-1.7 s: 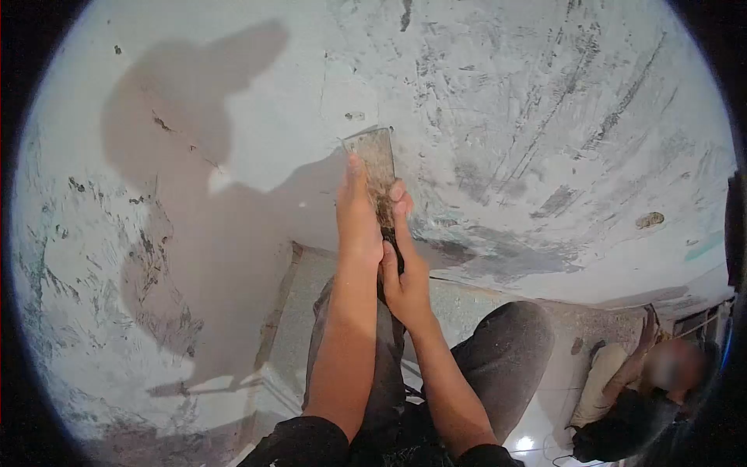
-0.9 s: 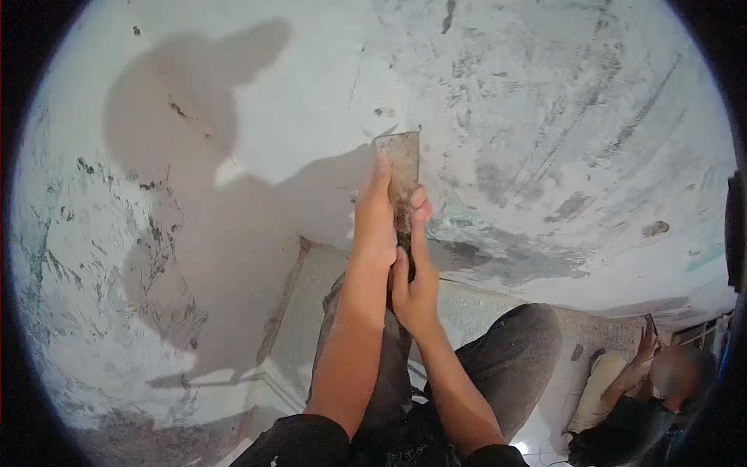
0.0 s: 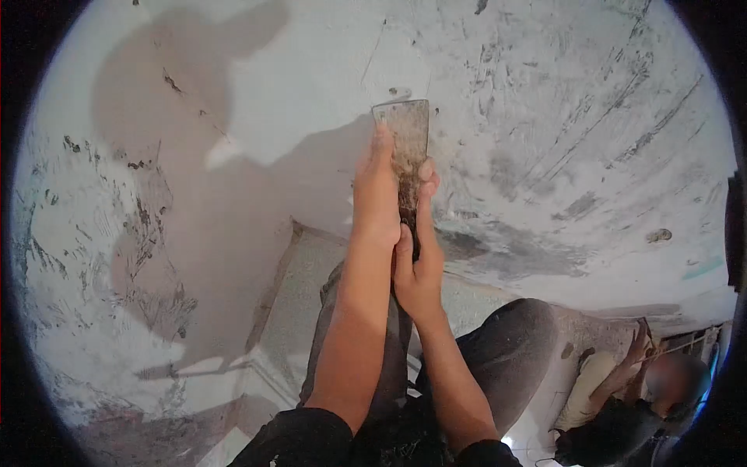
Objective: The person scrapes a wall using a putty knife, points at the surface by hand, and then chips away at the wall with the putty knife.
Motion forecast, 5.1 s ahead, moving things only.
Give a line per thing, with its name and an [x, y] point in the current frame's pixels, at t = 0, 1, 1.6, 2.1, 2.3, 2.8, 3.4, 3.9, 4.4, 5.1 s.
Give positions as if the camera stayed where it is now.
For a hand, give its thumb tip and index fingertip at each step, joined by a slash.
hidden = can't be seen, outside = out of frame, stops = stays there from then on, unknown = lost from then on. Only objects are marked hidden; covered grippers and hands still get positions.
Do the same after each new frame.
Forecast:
putty knife with black handle: [407, 179] [414, 188] [404, 182] [395, 173] [394, 166] [397, 165] [400, 183] [399, 171] [396, 170] [391, 169]
left hand: [382, 122]/[408, 146] [385, 126]/[417, 148] [381, 118]/[416, 136] [369, 108]/[405, 128] [368, 105]/[399, 128] [370, 103]/[400, 126] [374, 119]/[402, 142] [369, 111]/[402, 131] [370, 112]/[403, 131] [359, 103]/[395, 121]
right hand: [406, 231]/[423, 188] [412, 237]/[436, 192] [401, 229]/[426, 181] [392, 225]/[413, 179] [392, 221]/[412, 173] [393, 219]/[415, 171] [398, 227]/[420, 182] [397, 229]/[418, 184] [391, 221]/[415, 178] [389, 220]/[408, 171]

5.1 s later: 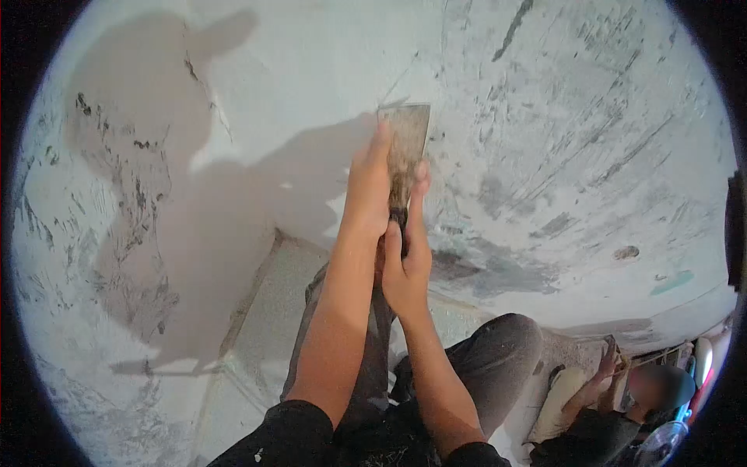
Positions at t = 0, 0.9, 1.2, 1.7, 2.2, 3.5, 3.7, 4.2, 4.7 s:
putty knife with black handle: [402, 181] [446, 295] [448, 276] [444, 267] [484, 221] [504, 66] [495, 69] [498, 78] [487, 84]
left hand: [381, 120]/[408, 140] [290, 159]/[298, 144] [347, 151]/[344, 137] [341, 153]/[344, 158] [423, 183]/[427, 181] [385, 158]/[392, 175] [379, 157]/[387, 174] stops
right hand: [394, 225]/[415, 184] [465, 315]/[470, 278] [468, 307]/[478, 268] [439, 301]/[449, 273] [525, 271]/[553, 225] [642, 28]/[613, 116] [646, 33]/[612, 128] [626, 48]/[622, 145] [598, 51]/[595, 134]

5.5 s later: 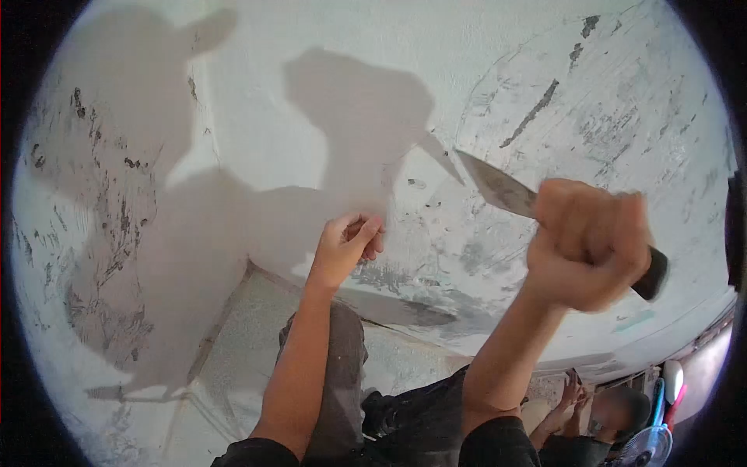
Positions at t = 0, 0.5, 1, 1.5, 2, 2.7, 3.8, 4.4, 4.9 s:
putty knife with black handle: [532, 204] [536, 203] [514, 194] [497, 196] [537, 221] [520, 192] [513, 208] [523, 206] [520, 196]
right hand: [627, 198]/[594, 255] [641, 199]/[608, 253] [596, 162]/[573, 227] [540, 160]/[528, 182] [621, 246]/[568, 281] [615, 197]/[575, 249] [577, 202]/[566, 256] [606, 195]/[558, 247] [616, 193]/[574, 245]

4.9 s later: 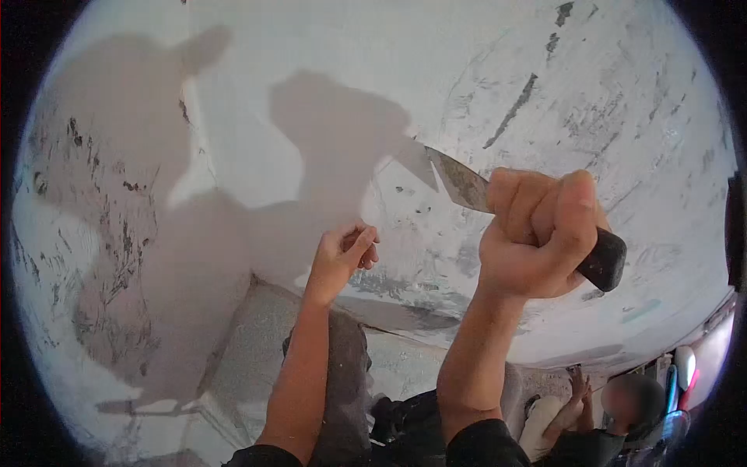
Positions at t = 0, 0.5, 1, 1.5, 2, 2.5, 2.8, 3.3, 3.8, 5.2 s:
putty knife with black handle: [491, 197] [510, 201] [527, 211] [528, 207] [494, 195] [480, 188] [478, 194] [481, 186] [482, 179] [504, 202]
right hand: [593, 185]/[555, 244] [590, 224]/[565, 273] [629, 218]/[582, 278] [630, 200]/[573, 261] [567, 177]/[527, 213] [574, 172]/[545, 233] [579, 179]/[543, 246] [580, 158]/[540, 214] [529, 163]/[535, 197] [573, 147]/[516, 217]

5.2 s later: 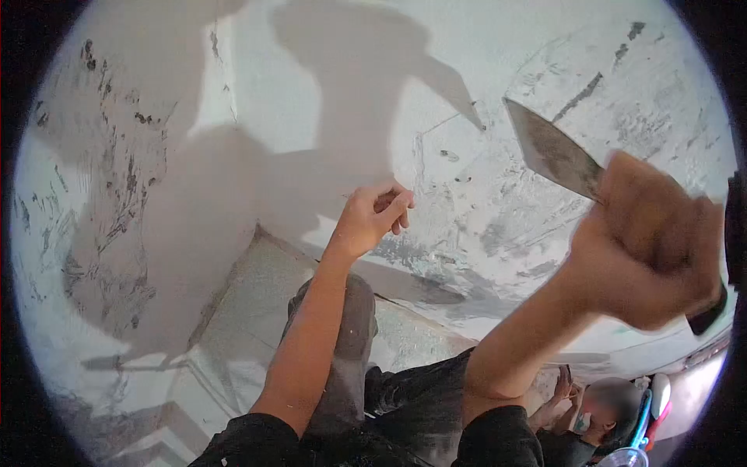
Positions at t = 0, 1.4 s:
putty knife with black handle: [596, 183] [580, 172]
right hand: [662, 153]/[601, 200] [652, 166]/[611, 209]

